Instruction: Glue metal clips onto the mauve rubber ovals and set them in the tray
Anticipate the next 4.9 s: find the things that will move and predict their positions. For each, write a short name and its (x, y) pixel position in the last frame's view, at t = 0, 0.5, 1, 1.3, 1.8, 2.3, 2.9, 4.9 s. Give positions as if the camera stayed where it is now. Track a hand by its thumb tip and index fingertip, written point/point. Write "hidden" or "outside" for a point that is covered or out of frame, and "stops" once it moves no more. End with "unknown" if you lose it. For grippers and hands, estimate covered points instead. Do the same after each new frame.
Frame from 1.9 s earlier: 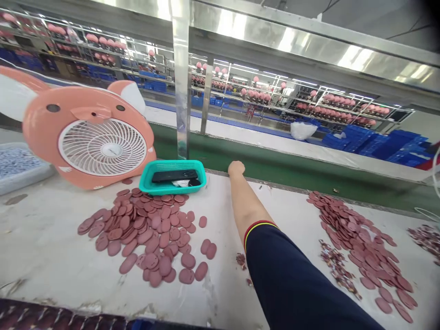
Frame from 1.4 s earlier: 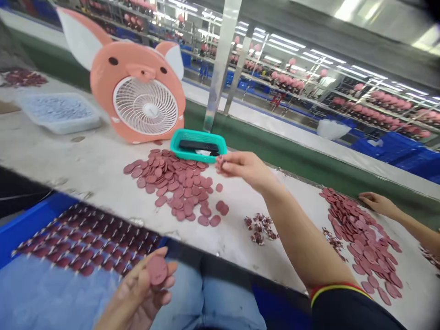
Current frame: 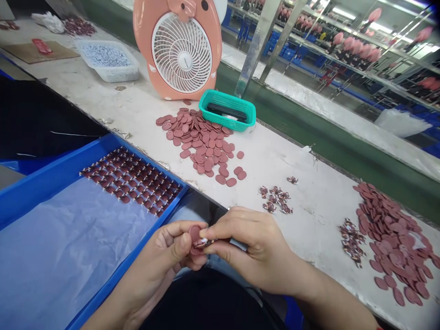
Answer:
mauve rubber oval: (196, 238) (199, 245) (203, 245) (203, 241) (198, 228) (194, 224) (181, 205) (134, 203)
small metal clip: (203, 242) (208, 259) (211, 261) (210, 254) (201, 232) (197, 226) (171, 212) (129, 202)
left hand: (194, 230)/(205, 228) (201, 241)/(206, 235) (202, 245)/(209, 238) (205, 237)/(210, 235) (196, 225)/(203, 225) (187, 221)/(199, 220) (175, 216)/(169, 217) (216, 196)/(223, 195)
right hand: (204, 247)/(196, 243) (213, 257)/(202, 254) (215, 255)/(209, 254) (214, 248)/(207, 247) (207, 250)/(203, 216) (199, 231)/(192, 221) (179, 219)/(174, 208) unknown

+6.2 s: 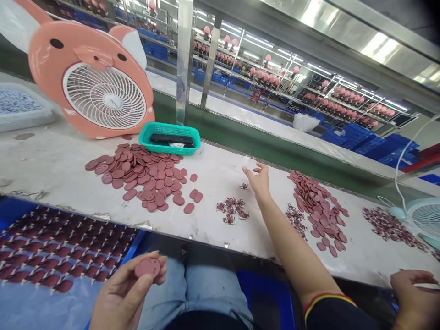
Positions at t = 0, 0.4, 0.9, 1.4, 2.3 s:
translucent glue bottle: (245, 166) (239, 166) (224, 254) (212, 279) (212, 277)
mauve rubber oval: (147, 269) (135, 279) (136, 284) stops
left hand: (154, 265)/(151, 254) (135, 272)/(140, 259) (128, 290)/(138, 266) (133, 297)/(141, 271) (134, 294)/(138, 270)
right hand: (242, 169)/(246, 167) (232, 166)/(234, 163) (241, 253)/(218, 237) (211, 291)/(205, 258) (202, 302)/(201, 259)

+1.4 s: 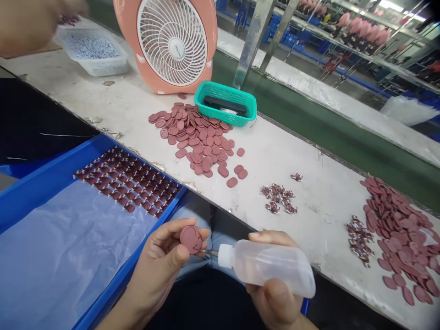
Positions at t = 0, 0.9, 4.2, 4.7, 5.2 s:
translucent glue bottle: (268, 266) (267, 262) (275, 154) stops
mauve rubber oval: (190, 239) (190, 238) (205, 247) (202, 251) (204, 247)
small metal clip: hidden hidden (261, 233) (215, 246) (213, 248)
left hand: (189, 247)/(192, 224) (189, 244)/(190, 223) (209, 249)/(204, 229) (200, 247)/(209, 240) (203, 243)/(211, 237)
right hand: (271, 281)/(258, 239) (257, 285)/(251, 236) (270, 240)/(249, 222) (215, 258)/(209, 247) (216, 254)/(206, 246)

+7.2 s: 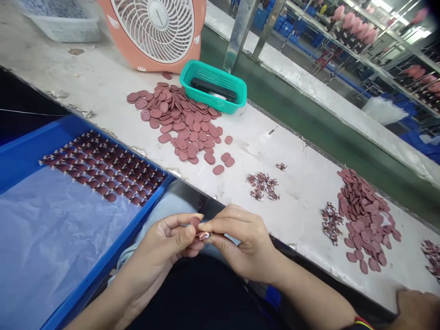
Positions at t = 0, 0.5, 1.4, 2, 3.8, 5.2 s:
translucent glue bottle: (261, 142) (261, 142) (261, 142) (261, 142) (258, 145) (241, 200)
mauve rubber oval: (195, 225) (184, 225) (183, 202) (164, 197) hidden hidden
small metal clip: (203, 236) (190, 234) (181, 212) (155, 203) hidden hidden
mauve rubber oval: (218, 170) (218, 170) (218, 170) (218, 170) (218, 170) (210, 233)
left hand: (202, 224)/(201, 220) (187, 224)/(193, 219) (171, 209)/(180, 205) (158, 207)/(155, 210) unknown
right hand: (207, 236)/(197, 229) (195, 240)/(183, 226) (189, 217)/(183, 208) (181, 219)/(176, 208) (251, 148)/(257, 147) (227, 219)/(232, 188)

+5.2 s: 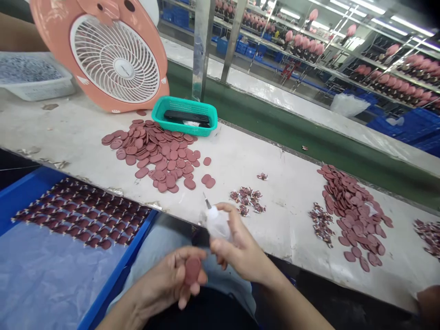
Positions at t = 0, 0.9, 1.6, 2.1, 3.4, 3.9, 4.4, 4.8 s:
translucent glue bottle: (219, 226) (236, 291) (223, 287) (231, 284) (225, 219) (213, 194) stops
mauve rubber oval: (192, 269) (157, 263) (156, 266) (158, 265) (141, 256) (148, 253) (154, 250) (167, 271)
small metal clip: (262, 176) (262, 176) (262, 176) (262, 176) (262, 176) (262, 176) (264, 175) (194, 254)
left hand: (187, 268)/(203, 261) (160, 269)/(163, 246) (159, 273)/(160, 249) (158, 275)/(160, 250) (147, 250)/(142, 238) unknown
right hand: (206, 251)/(211, 214) (244, 323)/(226, 259) (223, 314)/(216, 256) (229, 305)/(220, 253) (246, 211)/(219, 200) (232, 182)/(237, 165) (260, 175)/(258, 179) (195, 263)/(183, 252)

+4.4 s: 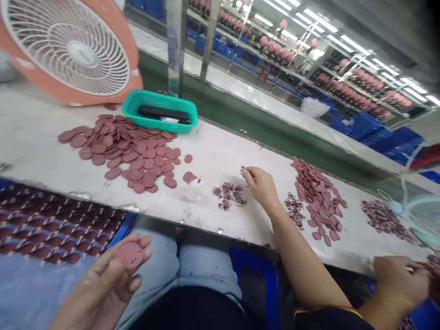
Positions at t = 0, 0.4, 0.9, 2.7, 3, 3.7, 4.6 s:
mauve rubber oval: (129, 256) (144, 274) (138, 279) hidden (158, 255) (120, 274) (84, 266)
small metal clip: (243, 171) (172, 253) (150, 270) hidden (157, 263) (128, 278) (72, 275)
left hand: (131, 246)/(134, 237) (138, 271)/(157, 255) (131, 278)/(158, 263) unknown
right hand: (240, 171)/(239, 175) (174, 260)/(161, 251) (149, 283)/(141, 280) unknown

